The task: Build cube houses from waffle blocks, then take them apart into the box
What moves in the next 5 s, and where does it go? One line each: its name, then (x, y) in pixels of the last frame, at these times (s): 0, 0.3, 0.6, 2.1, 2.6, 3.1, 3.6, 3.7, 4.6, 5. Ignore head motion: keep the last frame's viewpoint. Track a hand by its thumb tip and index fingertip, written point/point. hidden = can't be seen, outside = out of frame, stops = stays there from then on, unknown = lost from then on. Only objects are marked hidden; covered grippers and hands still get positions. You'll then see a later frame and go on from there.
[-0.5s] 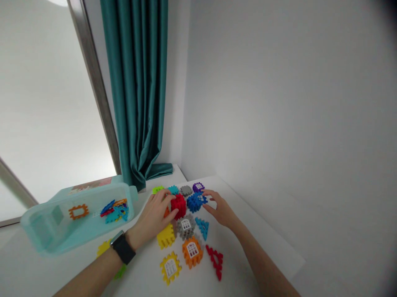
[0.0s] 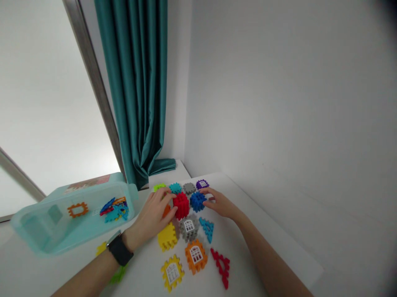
solid yellow waffle block: (102, 249) (102, 249) (102, 249) hidden (103, 251) (107, 250) (98, 253) (95, 253) (101, 263) (103, 262)
left hand: (174, 208)/(177, 200) (174, 204)/(178, 199) (172, 205)/(176, 201) (118, 238)/(122, 240) (85, 267)/(94, 260) (97, 267)/(98, 256) (85, 271)/(86, 264) (82, 274)/(83, 269) (85, 285)/(81, 261) (87, 283)/(84, 264)
right hand: (204, 204)/(199, 193) (204, 204)/(198, 193) (203, 204)/(198, 194) (152, 231)/(142, 229) (107, 267)/(100, 266) (106, 281)/(91, 273) (111, 276)/(93, 259) (109, 275)/(92, 253) (100, 279)/(102, 252) (101, 278)/(102, 251)

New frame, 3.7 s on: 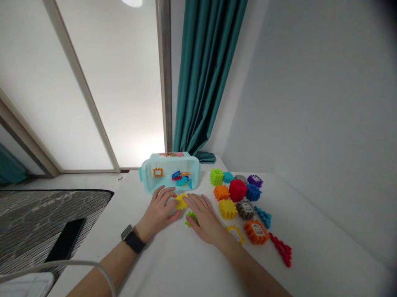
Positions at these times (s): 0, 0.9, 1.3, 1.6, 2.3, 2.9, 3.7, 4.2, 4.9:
solid yellow waffle block: (181, 201) (186, 208) (186, 208) (186, 207) (183, 203) (189, 207) (183, 206) (184, 207) (185, 208)
left hand: (178, 209)/(179, 206) (183, 215)/(183, 200) (182, 215)/(182, 203) (182, 216)/(182, 202) (183, 213)/(178, 203) (188, 220)/(182, 209) (182, 215)/(179, 201) (183, 216)/(180, 202) (184, 218)/(181, 203)
right hand: (191, 217)/(183, 199) (189, 216)/(190, 200) (189, 216)/(190, 200) (189, 216)/(190, 200) (193, 211)/(191, 204) (194, 207)/(193, 211) (191, 216)/(183, 201) (192, 215)/(186, 208) (191, 217)/(186, 208)

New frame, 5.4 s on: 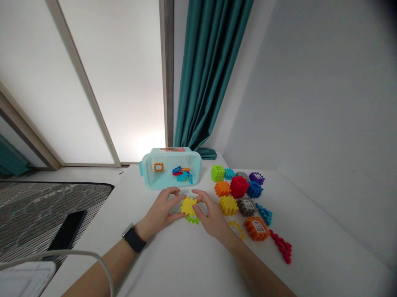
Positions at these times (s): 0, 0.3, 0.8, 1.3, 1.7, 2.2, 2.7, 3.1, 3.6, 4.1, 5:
solid yellow waffle block: (189, 206) (191, 206) (191, 204) (190, 203) (188, 203) (188, 201) (204, 198) (234, 201) (235, 203) (234, 203) (230, 203)
left hand: (185, 214)/(186, 199) (180, 206)/(183, 200) (181, 206)/(183, 199) (182, 210)/(184, 199) (182, 212)/(184, 197) (181, 209)/(182, 196) (196, 209)/(196, 193) (223, 210)/(224, 195) (219, 206)/(222, 201) (219, 207)/(222, 203) (191, 204)/(194, 201)
right hand: (194, 206)/(192, 193) (191, 207)/(190, 190) (194, 201)/(198, 202) (195, 200)/(198, 199) (193, 205)/(193, 199) (193, 210)/(188, 203) (208, 208)/(203, 198) (238, 210)/(232, 202) (238, 211)/(234, 203) (237, 212)/(234, 205) (219, 206)/(213, 203)

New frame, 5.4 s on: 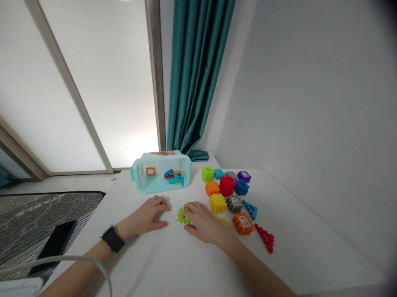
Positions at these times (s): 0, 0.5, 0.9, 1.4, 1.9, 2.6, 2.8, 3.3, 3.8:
lime green waffle block with window: (184, 215) (177, 208) (174, 205) (172, 202) (170, 201) stops
left hand: (166, 224)/(171, 213) (164, 214)/(163, 206) (165, 211)/(169, 200) (167, 212)/(165, 196) stops
right hand: (186, 227)/(182, 221) (179, 213)/(175, 209) (181, 200)/(178, 205) (176, 201)/(177, 206) (179, 212)/(173, 197) (180, 211)/(170, 198) (179, 212)/(171, 199) (179, 210)/(172, 203) (180, 208)/(172, 205)

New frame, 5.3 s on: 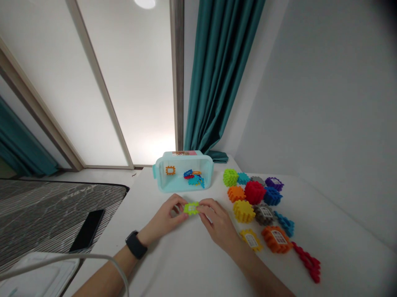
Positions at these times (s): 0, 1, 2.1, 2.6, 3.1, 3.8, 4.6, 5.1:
lime green waffle block with window: (192, 209) (192, 207) (234, 174) stops
left hand: (190, 215)/(188, 208) (188, 217)/(186, 200) (228, 179)/(229, 164) (228, 180)/(229, 168) (229, 181)/(231, 168) (229, 182)/(230, 168) (212, 189)/(218, 181) (185, 202)/(189, 192)
right hand: (202, 214)/(196, 213) (199, 214)/(193, 206) (242, 180)/(237, 172) (240, 176)/(236, 170) (238, 176)/(234, 170) (238, 177)/(234, 171) (236, 181)/(227, 175) (204, 215)/(197, 198)

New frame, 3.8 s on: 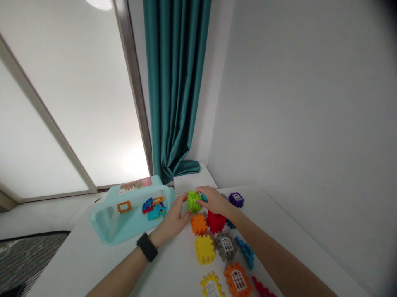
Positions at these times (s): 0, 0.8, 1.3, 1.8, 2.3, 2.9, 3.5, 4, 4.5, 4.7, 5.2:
blue waffle block: (147, 204) (147, 204) (147, 204) (147, 204) (146, 206) (142, 225) (137, 238) (130, 246) (135, 259) (138, 260) (136, 264)
bunch of teal, red and orange waffle blocks: (156, 210) (156, 210) (156, 210) (156, 210) (151, 221) (142, 240) (135, 260) (130, 270) stops
left hand: (188, 213)/(189, 195) (167, 230)/(174, 217) (134, 255)/(141, 238) (133, 259)/(138, 237) (134, 257)/(136, 234) (132, 255)/(133, 230) (131, 260)/(137, 249) (121, 257)/(128, 251) (125, 263)/(128, 254) (127, 265)/(130, 255) (129, 266)/(133, 256)
right hand: (199, 202)/(195, 196) (190, 219)/(181, 212) (156, 272)/(150, 246) (150, 273)/(145, 245) (143, 225)/(140, 209) (147, 251)/(136, 233) (149, 269)/(140, 246) (152, 270)/(141, 252) (141, 272)/(133, 251) (141, 272)/(134, 252) (139, 280)/(133, 256)

